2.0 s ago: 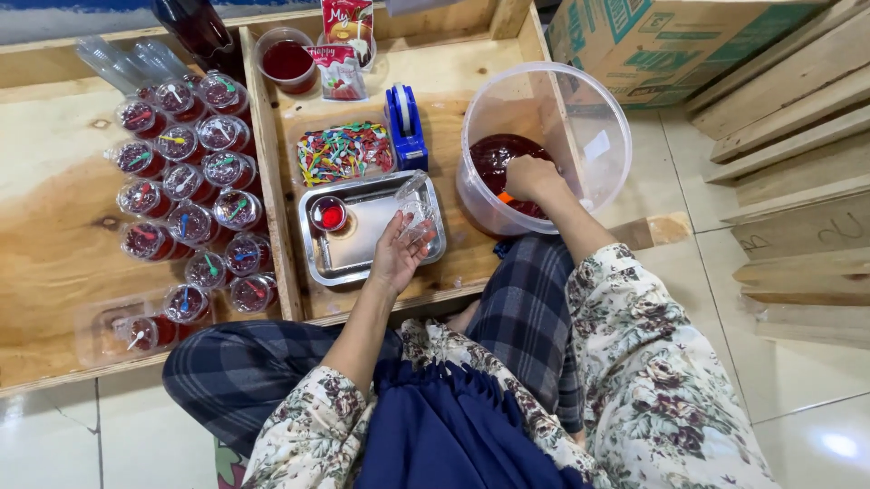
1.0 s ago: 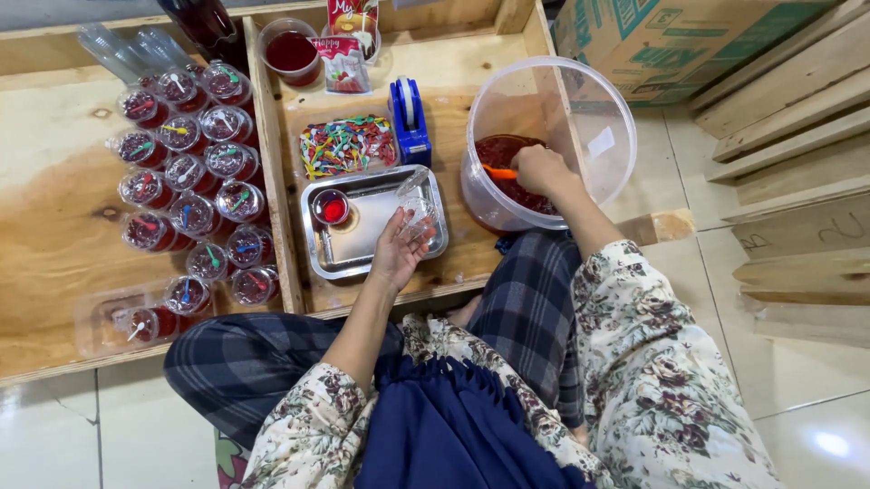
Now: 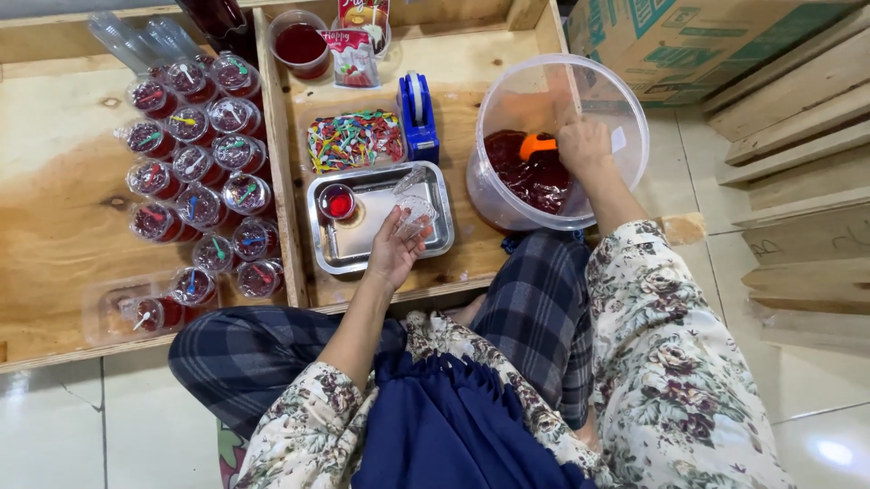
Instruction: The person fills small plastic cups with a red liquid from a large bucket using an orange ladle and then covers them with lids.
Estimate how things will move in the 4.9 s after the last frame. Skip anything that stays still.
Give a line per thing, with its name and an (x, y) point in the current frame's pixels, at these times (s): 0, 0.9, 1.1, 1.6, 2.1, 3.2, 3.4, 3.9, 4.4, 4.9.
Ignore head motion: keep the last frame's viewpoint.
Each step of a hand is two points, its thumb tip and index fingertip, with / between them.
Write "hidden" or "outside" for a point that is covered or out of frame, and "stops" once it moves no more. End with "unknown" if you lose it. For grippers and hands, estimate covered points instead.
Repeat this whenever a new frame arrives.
orange ladle: (542, 144) (528, 148) (530, 146) (503, 178) (553, 173) (520, 192) (529, 199) (548, 148) (509, 171) (519, 158)
small clear lidded cup: (415, 217) (423, 219) (427, 210) (417, 174) (415, 174) (415, 179) (414, 179) (415, 179) stops
left hand: (396, 207)/(406, 211) (402, 208)/(416, 210) (405, 199)/(420, 200) (394, 162)/(413, 167) (390, 164)/(409, 165) (392, 167)/(410, 168) (390, 167)/(408, 167) (392, 168)/(410, 169) stops
right hand: (570, 139)/(572, 142) (551, 158)/(548, 157) (548, 160)/(546, 163) (516, 178)/(511, 181) (568, 159)/(569, 166) (528, 186)/(529, 188) (544, 192)/(544, 193) (563, 156)/(566, 156) (521, 176)/(520, 171) (536, 144)/(534, 144)

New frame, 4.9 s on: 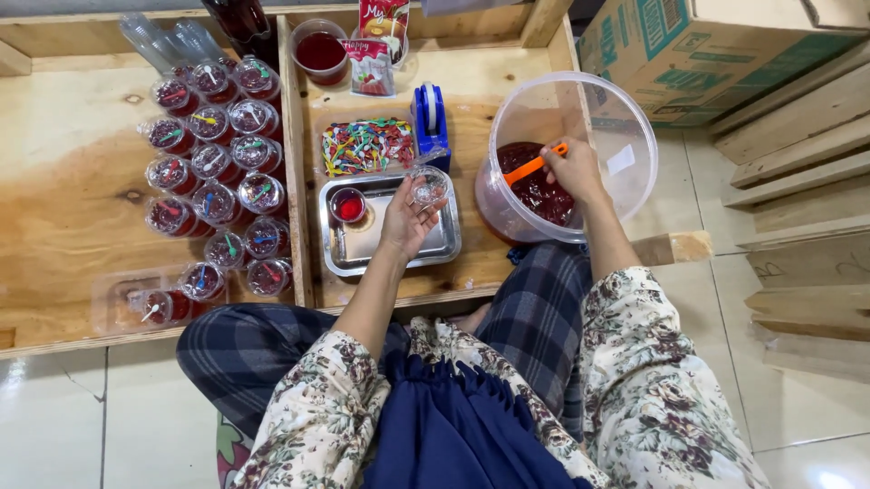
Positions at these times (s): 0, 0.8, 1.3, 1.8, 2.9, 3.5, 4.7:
orange ladle: (526, 168) (571, 157) (583, 154) (515, 173) (547, 168) (532, 185) (566, 155)
left hand: (407, 177)/(423, 177) (414, 180)/(430, 181) (414, 181)/(434, 180) (412, 181)/(431, 184) (405, 182)/(427, 192) (407, 183)/(428, 194) (408, 187)/(434, 189)
right hand: (544, 155)/(542, 155) (636, 131)/(629, 139) (666, 130)/(657, 134) (576, 152)/(570, 156) (624, 167)/(611, 169) (540, 178)/(538, 179) (659, 143)/(635, 141)

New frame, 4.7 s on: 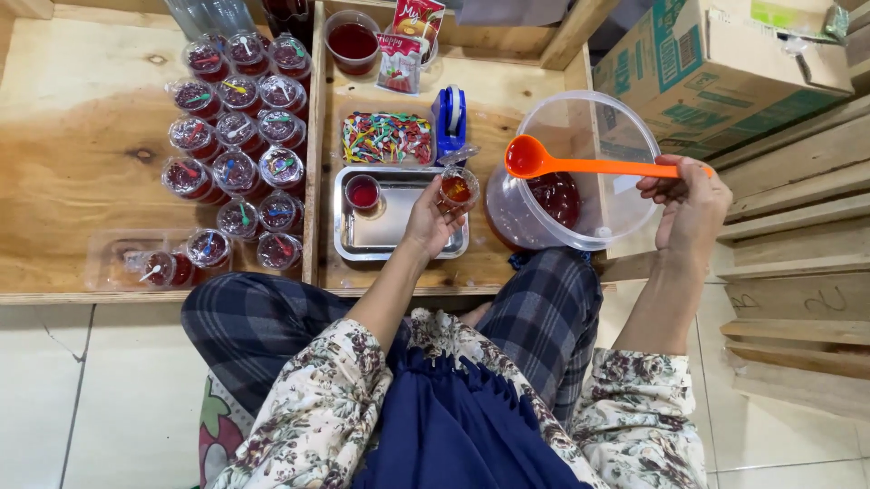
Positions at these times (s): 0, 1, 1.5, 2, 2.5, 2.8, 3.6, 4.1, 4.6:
orange ladle: (598, 166) (510, 184) (521, 188) (590, 176) (560, 202) (601, 191) (530, 191) (528, 191) (612, 188)
right hand: (689, 165)/(666, 160) (563, 197)/(550, 188) (582, 217)/(567, 207) (639, 179)/(631, 174) (588, 192)/(584, 187) (665, 190)/(655, 185) (596, 195)/(585, 191) (588, 198)/(577, 193) (680, 214)/(671, 202)

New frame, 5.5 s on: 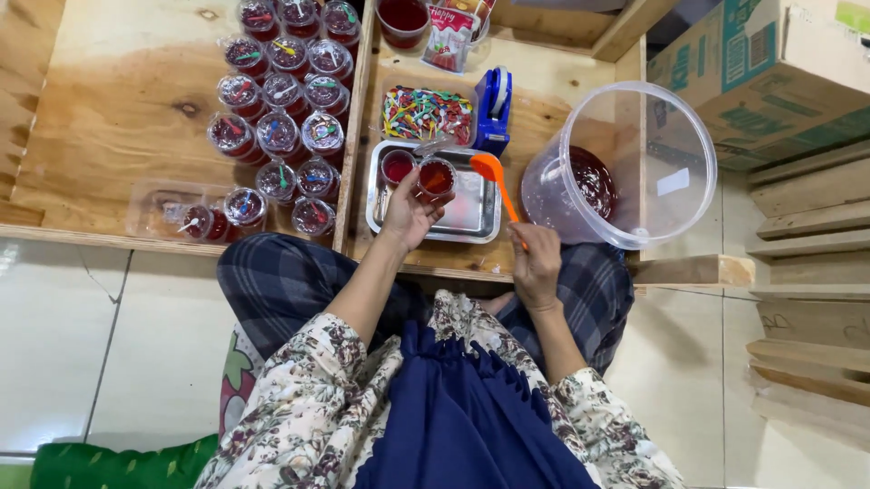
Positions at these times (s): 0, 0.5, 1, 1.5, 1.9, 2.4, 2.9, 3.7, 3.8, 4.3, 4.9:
orange ladle: (504, 197) (479, 210) (461, 229) stops
small clear lidded cup: (435, 179) (435, 180) (436, 182) (441, 181) (445, 186) (443, 191) (446, 193) (449, 200) (447, 201) (450, 194) (427, 191)
left hand: (414, 165)/(430, 177) (415, 166)/(430, 179) (415, 167)/(432, 181) (432, 173)/(436, 180) (443, 184)/(441, 180) (445, 188)/(435, 168) (446, 188)/(441, 169) (452, 195)/(448, 175) (450, 195)/(445, 177) (450, 190)/(445, 172) (426, 195)/(410, 183)
right hand: (512, 232)/(507, 224) (478, 259)/(483, 238) (448, 161)/(443, 149) (448, 202)/(446, 178) (454, 185)/(457, 162) (453, 189)/(457, 174) (452, 190)/(460, 177) (452, 178)/(459, 182) (449, 177)/(457, 181) (455, 176)/(462, 176) (450, 172)/(449, 161)

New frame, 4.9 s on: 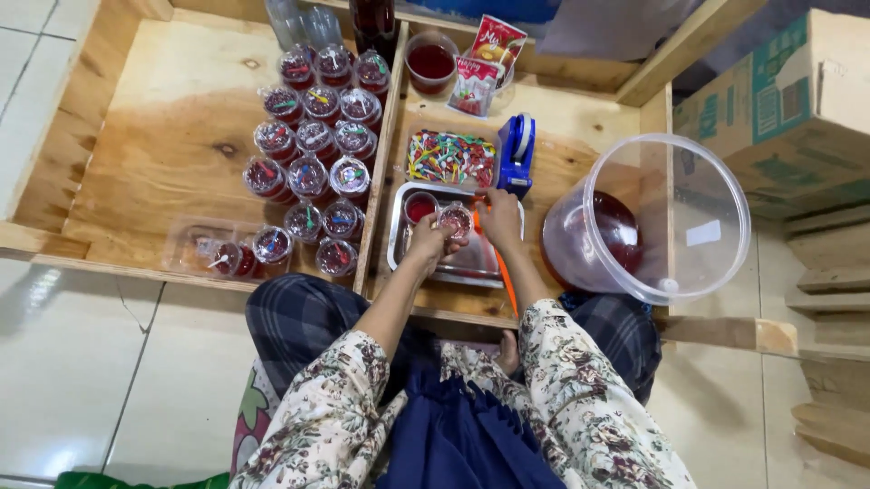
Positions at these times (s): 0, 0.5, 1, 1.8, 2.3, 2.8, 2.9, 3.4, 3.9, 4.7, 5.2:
small clear lidded cup: (454, 223) (433, 211) (432, 211) (442, 213) (434, 208) (401, 219) (389, 220) (318, 235) (275, 241) (275, 251) (275, 261)
left hand: (454, 226)/(438, 215) (430, 211)/(417, 201) (429, 212)/(416, 202) (444, 214)/(433, 199) (436, 212)/(426, 193) (399, 223)/(391, 204) (386, 225)/(379, 208) (310, 240)/(303, 222) (263, 246)/(254, 230) (265, 256)/(265, 240) (241, 192)/(243, 177)
right hand: (477, 205)/(476, 195) (453, 205)/(448, 188) (466, 197)/(450, 177) (458, 207)/(452, 193) (446, 208)/(437, 193) (409, 221)/(401, 199) (395, 226)/(388, 199) (325, 241)/(316, 215) (298, 248)/(278, 226) (295, 248)/(278, 237) (307, 209)/(292, 201)

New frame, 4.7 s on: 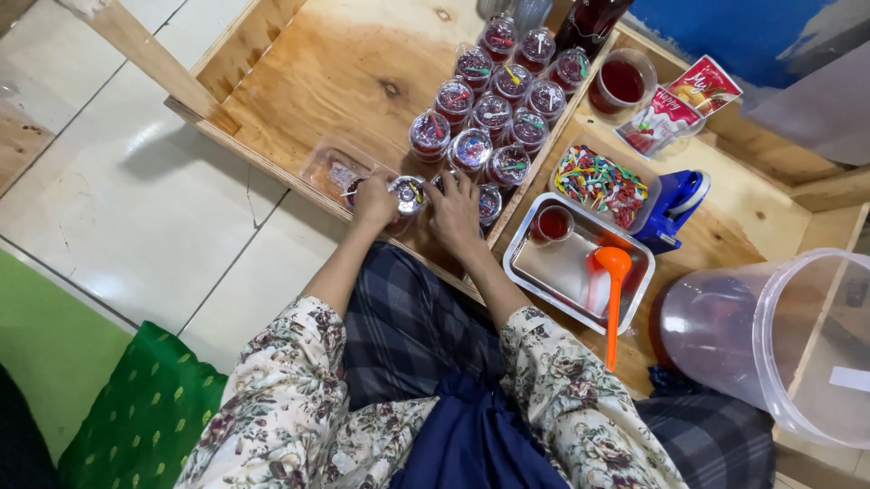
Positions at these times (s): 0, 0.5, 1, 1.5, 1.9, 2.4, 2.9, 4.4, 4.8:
small clear lidded cup: hidden hidden hidden hidden hidden outside outside (596, 298) (580, 286)
small clear lidded cup: hidden hidden hidden hidden hidden outside outside (644, 325) (630, 337)
left hand: (398, 197)/(403, 183) (419, 131)/(425, 119) (517, 15)/(524, 5) outside outside outside (545, 41)/(539, 21) (587, 331)/(582, 311) (566, 308)/(559, 289)
right hand: (431, 202)/(421, 185) (461, 171)/(452, 158) (578, 20)/(571, 10) outside (566, 1)/outside outside (589, 44)/(609, 3) (682, 383)/(701, 356) (683, 391)/(702, 370)

